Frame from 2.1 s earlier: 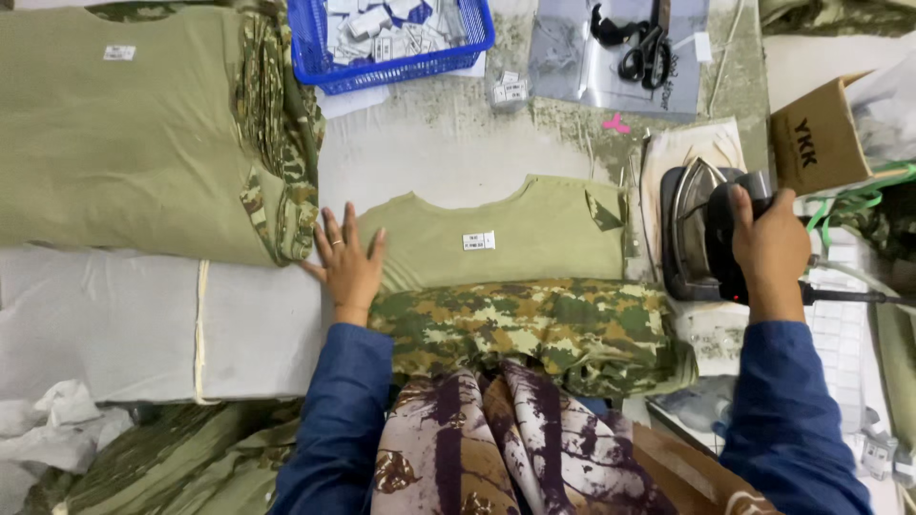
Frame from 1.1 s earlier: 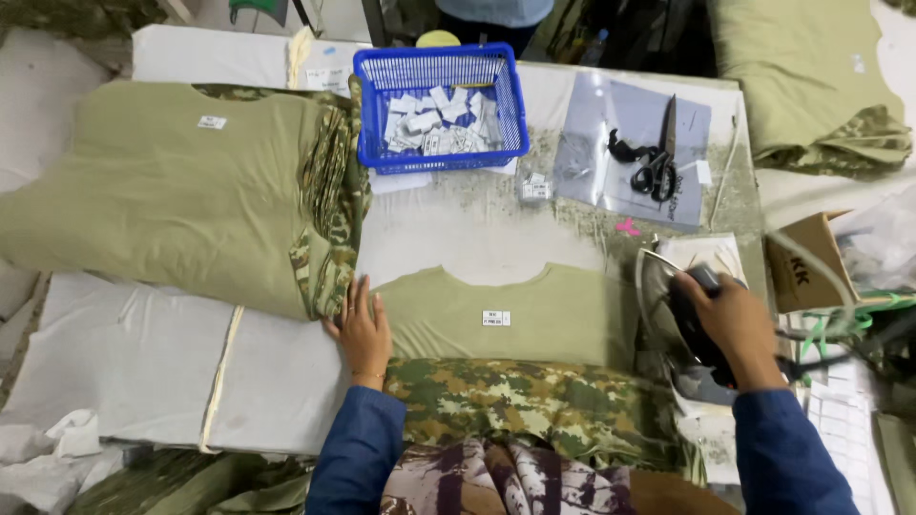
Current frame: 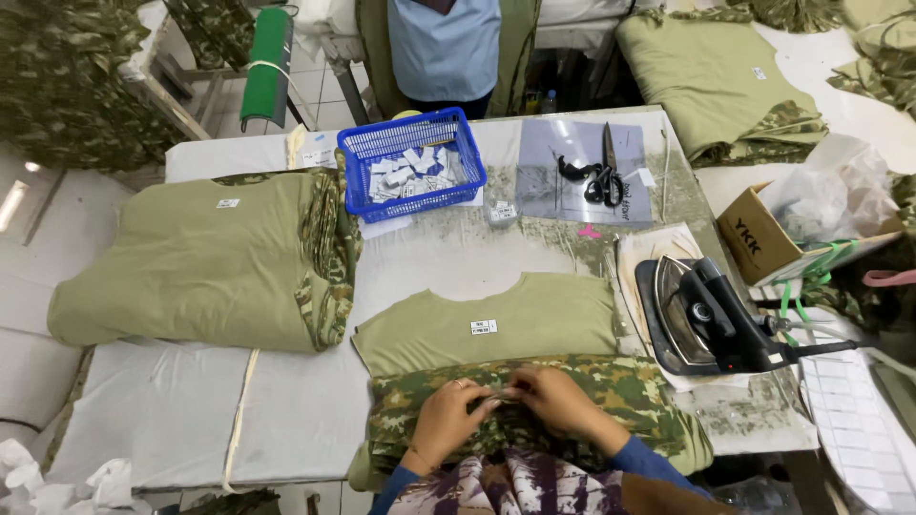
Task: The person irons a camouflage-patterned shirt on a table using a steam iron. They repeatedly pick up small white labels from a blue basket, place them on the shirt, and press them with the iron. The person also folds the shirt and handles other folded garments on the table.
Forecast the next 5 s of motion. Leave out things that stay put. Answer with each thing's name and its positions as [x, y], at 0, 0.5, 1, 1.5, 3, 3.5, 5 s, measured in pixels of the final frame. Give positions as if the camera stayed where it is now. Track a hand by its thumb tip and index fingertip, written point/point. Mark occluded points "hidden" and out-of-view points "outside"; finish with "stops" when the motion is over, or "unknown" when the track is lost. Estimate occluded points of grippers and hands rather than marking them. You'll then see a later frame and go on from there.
olive and camouflage shirt: [498, 395] [497, 395] [502, 399] [493, 388] [487, 344] stops
small white label: hidden hidden hidden hidden hidden [497, 207] [493, 313]
left hand: [497, 404]/[491, 391] [491, 400]/[488, 396] [474, 407]/[487, 395] [426, 385]/[418, 395] [433, 316]/[414, 292] [433, 315]/[413, 292] [493, 323]/[480, 294]
right hand: [506, 393]/[513, 392] [504, 398]/[515, 398] [533, 396]/[521, 388] [555, 374]/[573, 363] [497, 215]/[497, 205] [498, 212]/[496, 203] [497, 313]/[501, 308]

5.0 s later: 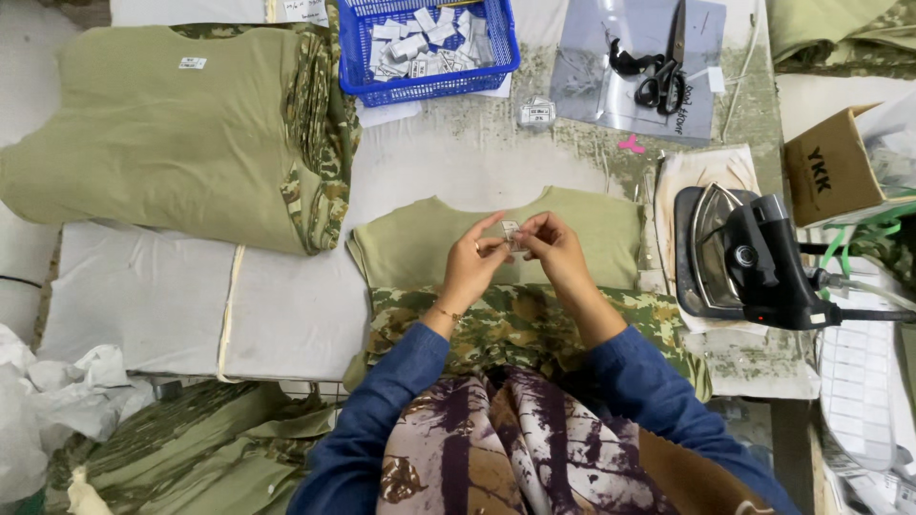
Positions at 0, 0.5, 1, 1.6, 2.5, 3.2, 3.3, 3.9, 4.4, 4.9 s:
black steam iron: [756, 259] [756, 259] [756, 259] [756, 259] [503, 245] [742, 268] [747, 267] stops
olive and camouflage shirt: hidden hidden hidden hidden hidden hidden hidden [512, 308] [502, 251] [500, 266]
left hand: [511, 247]/[500, 212] [487, 250]/[471, 220] [485, 250]/[432, 207] [480, 246]/[447, 204] [387, 231]/[373, 216] [469, 267]/[462, 250] [471, 269]/[465, 256] [469, 321]/[475, 308] [434, 210]/[427, 208] [455, 235]/[441, 206]
right hand: [516, 235]/[521, 230] [508, 250]/[509, 237] [516, 246]/[540, 232] [526, 234]/[548, 218] [461, 266]/[474, 225] [740, 222]/[785, 240] [716, 239]/[788, 196] [560, 321]/[562, 299] [582, 207]/[584, 199] [563, 157]/[564, 146]

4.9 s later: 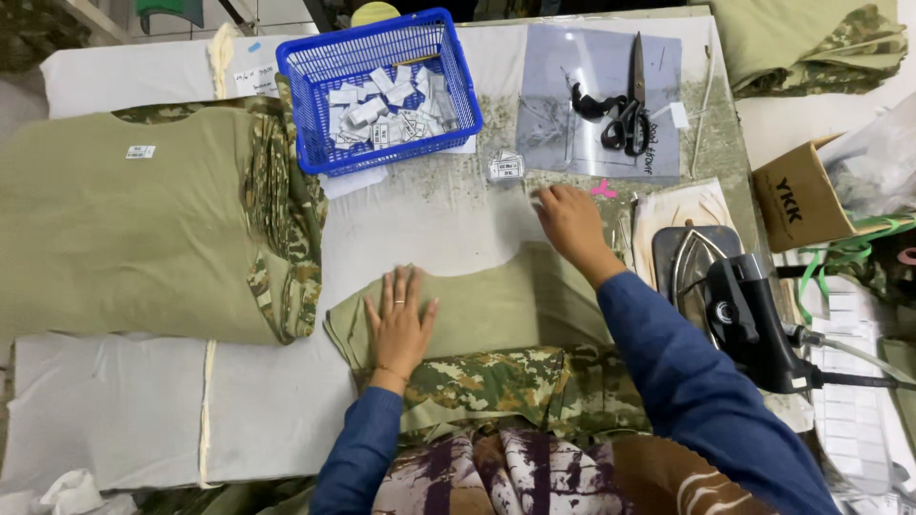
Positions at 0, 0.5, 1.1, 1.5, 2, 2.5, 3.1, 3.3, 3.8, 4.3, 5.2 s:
black steam iron: [734, 315] [734, 315] [734, 315] [734, 315] [734, 315] [734, 315] [719, 291] [591, 292] [584, 281] [735, 309] [730, 306]
small white label: hidden [499, 161] [493, 227] [488, 310] stops
left hand: [436, 302]/[419, 272] [432, 301]/[411, 268] [461, 297]/[460, 280] [487, 322]/[465, 305] [477, 316]/[418, 280] [476, 315]/[423, 278] [379, 303]/[351, 278] [375, 304]/[352, 280] [367, 303]/[349, 281] [394, 310]/[371, 291] [402, 375]/[410, 356]
right hand: [537, 208]/[537, 198] [508, 168]/[505, 156] [495, 228]/[491, 225] [491, 306]/[492, 298] [500, 303]/[520, 287] [499, 303]/[522, 291] [711, 232]/[743, 242] [555, 293]/[565, 262] [549, 263]/[565, 242] [669, 263]/[702, 230] [554, 383]/[556, 362]

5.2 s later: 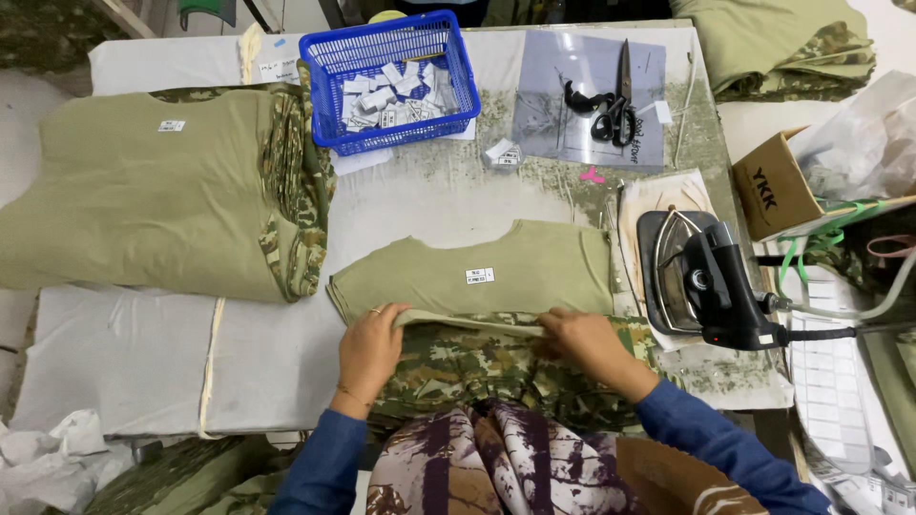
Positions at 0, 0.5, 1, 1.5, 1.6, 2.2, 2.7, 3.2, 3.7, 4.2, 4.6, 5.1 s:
olive and camouflage shirt: [472, 325] [476, 273] [471, 271] [462, 271] stops
small white label: hidden hidden hidden hidden hidden [489, 154] [497, 179] [476, 277] [473, 298] [468, 299] [475, 293] [481, 293]
left hand: [398, 329]/[406, 313] [390, 257]/[384, 268] [374, 240]/[369, 218] [419, 269]/[401, 239] [417, 271]/[402, 241] [400, 265]/[395, 263] [437, 296]/[421, 266] [474, 264]/[481, 255] [482, 310]/[484, 278] [467, 291]/[483, 274] [479, 297]/[479, 272] [481, 295]/[480, 275]
right hand: [542, 348]/[543, 328] [558, 240]/[565, 244] [553, 245]/[560, 215] [506, 157]/[509, 149] [507, 160]/[509, 151] [492, 159]/[492, 147] [493, 185]/[497, 179] [482, 286]/[475, 281] [494, 300]/[476, 274] [565, 251]/[574, 246] [567, 242]/[572, 236] [543, 252]/[539, 240]

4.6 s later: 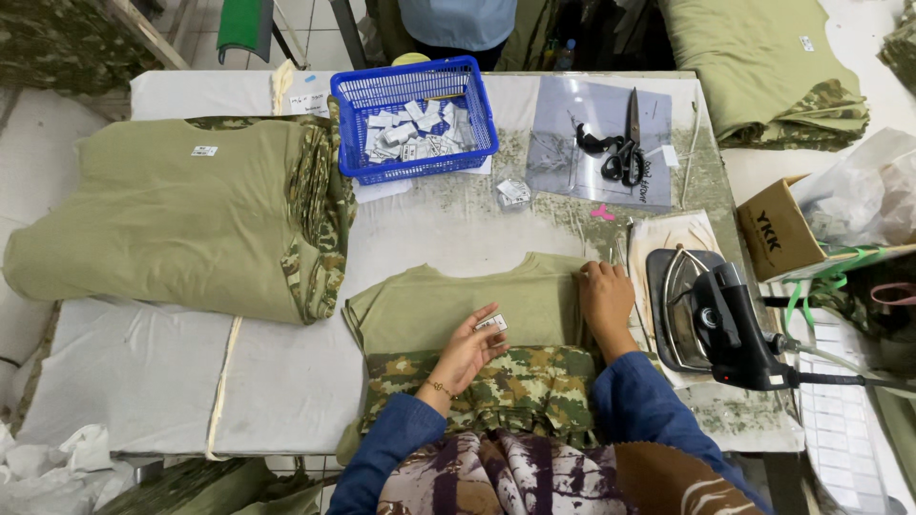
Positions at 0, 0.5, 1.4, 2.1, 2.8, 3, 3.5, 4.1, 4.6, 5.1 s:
black steam iron: [723, 320] [723, 320] [723, 320] [723, 320] [723, 320] [723, 320] [723, 320] [723, 320] [714, 320] [494, 306]
small white label: [491, 325] [497, 326] [494, 317] [501, 325] [485, 305] stops
left hand: [494, 329]/[494, 304] [497, 327]/[496, 307] [490, 324]/[488, 301] [489, 316]/[483, 297] [443, 300]/[436, 282] [438, 296]/[432, 288] [461, 305]/[429, 274] [473, 314]/[430, 276] [409, 300]/[383, 276] [385, 300]/[367, 279]
right hand: [580, 277]/[586, 273] [557, 287]/[554, 275] [534, 260]/[532, 232] [504, 322]/[501, 312] [496, 310]/[516, 303] [497, 309]/[517, 303] [501, 308]/[522, 298] [498, 306]/[522, 297] [717, 274]/[745, 285] [454, 322]/[457, 288]

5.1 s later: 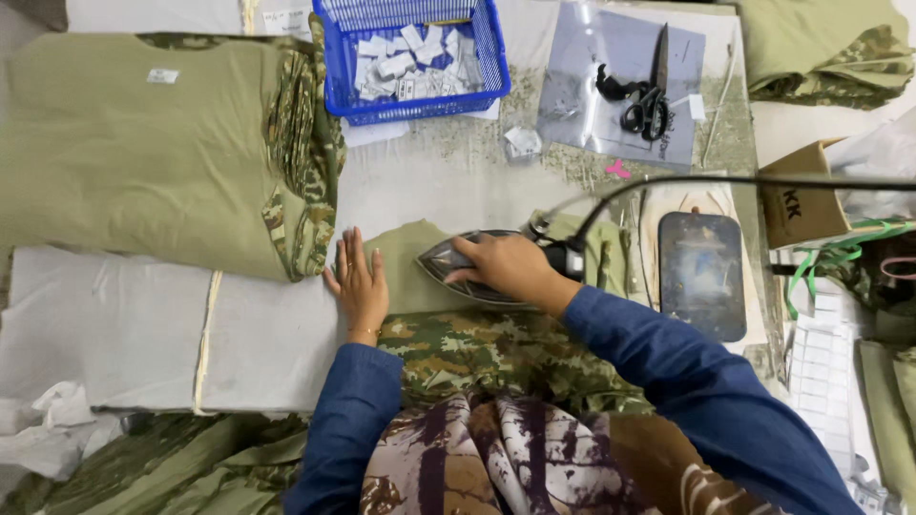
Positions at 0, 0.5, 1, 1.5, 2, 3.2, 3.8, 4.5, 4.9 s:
black steam iron: [498, 267] [682, 263] [738, 293] stops
olive and camouflage shirt: hidden hidden hidden [494, 352] [495, 292] [489, 272] stops
small white label: hidden hidden hidden hidden hidden hidden [515, 142] [533, 123] [521, 214]
left hand: [376, 253]/[357, 230] [381, 254]/[360, 232] [439, 287]/[426, 268] [498, 362]/[490, 345] [412, 283]/[398, 278] [457, 271]/[432, 235] [447, 267]/[426, 232] [448, 268]/[428, 235] [497, 251]/[488, 221]
right hand: [454, 284]/[458, 246] [661, 212]/[697, 209] [514, 353]/[527, 326] [508, 355]/[517, 345] [591, 271]/[589, 260] [543, 128]/[545, 119] [519, 146]/[517, 142] [535, 122]/[539, 116] [542, 202]/[540, 194]

